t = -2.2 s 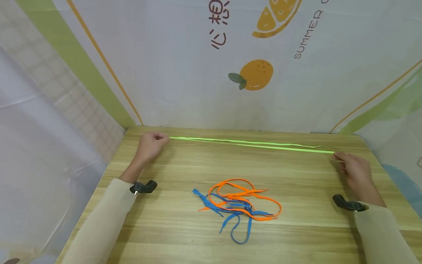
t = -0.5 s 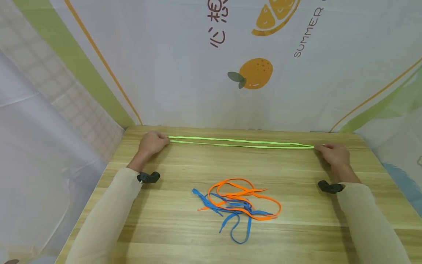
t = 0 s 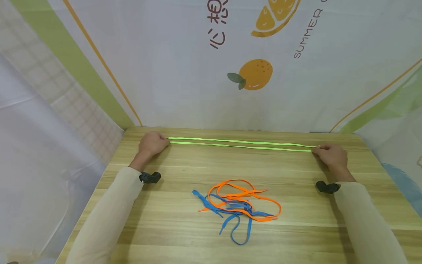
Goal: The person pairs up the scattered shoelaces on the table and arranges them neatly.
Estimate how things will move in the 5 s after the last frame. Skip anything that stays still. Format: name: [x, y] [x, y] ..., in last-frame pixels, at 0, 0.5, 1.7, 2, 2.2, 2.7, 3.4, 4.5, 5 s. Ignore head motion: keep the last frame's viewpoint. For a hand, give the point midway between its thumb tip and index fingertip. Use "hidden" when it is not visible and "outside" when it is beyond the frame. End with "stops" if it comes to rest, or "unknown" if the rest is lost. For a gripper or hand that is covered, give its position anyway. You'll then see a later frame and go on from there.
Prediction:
left hand: [162, 144] [163, 144] [160, 139] [170, 138] [178, 140] [199, 153] [214, 181] [211, 188] [222, 186]
right hand: [314, 149] [316, 150] [319, 146] [308, 143] [298, 145] [274, 151] [253, 170] [250, 180] [241, 180]

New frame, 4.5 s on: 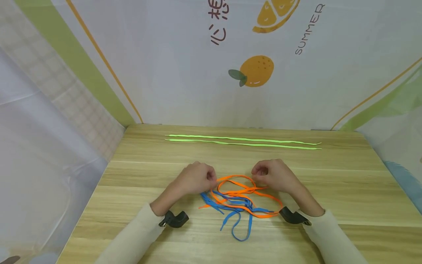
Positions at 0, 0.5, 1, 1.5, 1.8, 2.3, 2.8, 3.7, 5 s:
orange shoelace: [235, 176] [235, 178] [236, 178] [236, 174] [238, 175] [239, 172] [242, 166] [245, 151] [239, 144]
left hand: [211, 185] [222, 183] [222, 181] [216, 177] [213, 179] [207, 176] [198, 167] [181, 151] [155, 135]
right hand: [251, 177] [242, 177] [242, 184] [250, 182] [256, 180] [265, 176] [277, 169] [304, 156] [316, 154]

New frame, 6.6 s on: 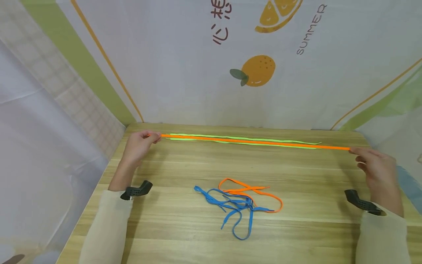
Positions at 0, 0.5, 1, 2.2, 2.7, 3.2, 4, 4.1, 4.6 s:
orange shoelace: [254, 142] [251, 145] [248, 148] [245, 150] stops
left hand: [156, 136] [159, 138] [162, 141] [164, 143] [160, 141] [169, 138] [219, 163] [226, 168] [248, 183]
right hand: [347, 148] [337, 151] [326, 151] [317, 152] [321, 150] [318, 147] [272, 173] [270, 178] [259, 192]

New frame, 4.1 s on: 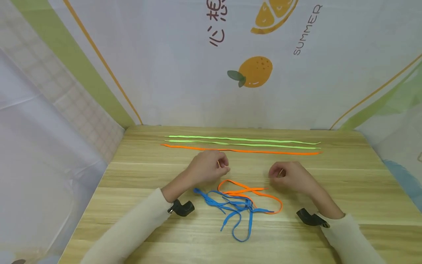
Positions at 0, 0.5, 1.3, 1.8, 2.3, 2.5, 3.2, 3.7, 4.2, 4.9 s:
orange shoelace: [247, 190] [247, 190] [238, 196] [237, 198] [241, 185] [240, 184] [246, 186] [244, 174] [245, 159] [243, 156]
left hand: [225, 169] [247, 184] [244, 186] [245, 186] [237, 177] [231, 172] [199, 158] [180, 152] [166, 148] [157, 145]
right hand: [269, 178] [258, 193] [247, 204] [248, 206] [255, 197] [258, 193] [286, 178] [306, 165] [317, 163] [327, 161]

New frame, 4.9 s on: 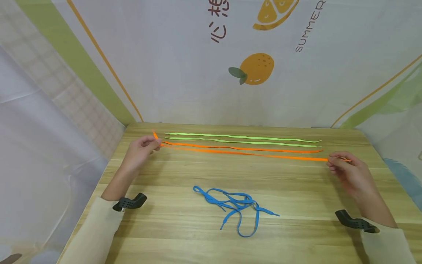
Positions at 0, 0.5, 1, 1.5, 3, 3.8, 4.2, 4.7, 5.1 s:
orange shoelace: [244, 154] [243, 153] [231, 165] [231, 164] [244, 153] stops
right hand: [327, 159] [328, 163] [322, 166] [301, 174] [324, 163] [330, 158] [327, 156] stops

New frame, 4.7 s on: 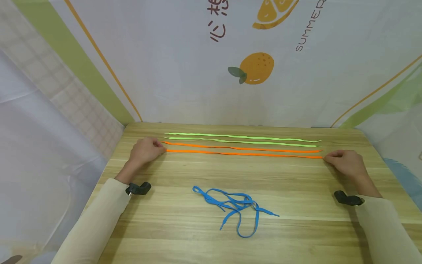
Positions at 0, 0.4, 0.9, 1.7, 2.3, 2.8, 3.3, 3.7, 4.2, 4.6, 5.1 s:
blue shoelace: [231, 194] [231, 194] [231, 194] [231, 194] [231, 194] [229, 192] [229, 186] [229, 184] [232, 181] [235, 181] [240, 176]
left hand: [160, 150] [157, 150] [160, 146] [201, 168] [213, 191] [215, 192] [218, 188] [214, 186] [212, 184] [209, 182] [202, 180]
right hand: [325, 157] [326, 157] [321, 154] [271, 167] [247, 182] [236, 189] [232, 193] [236, 191] [246, 187] [256, 185] [274, 178]

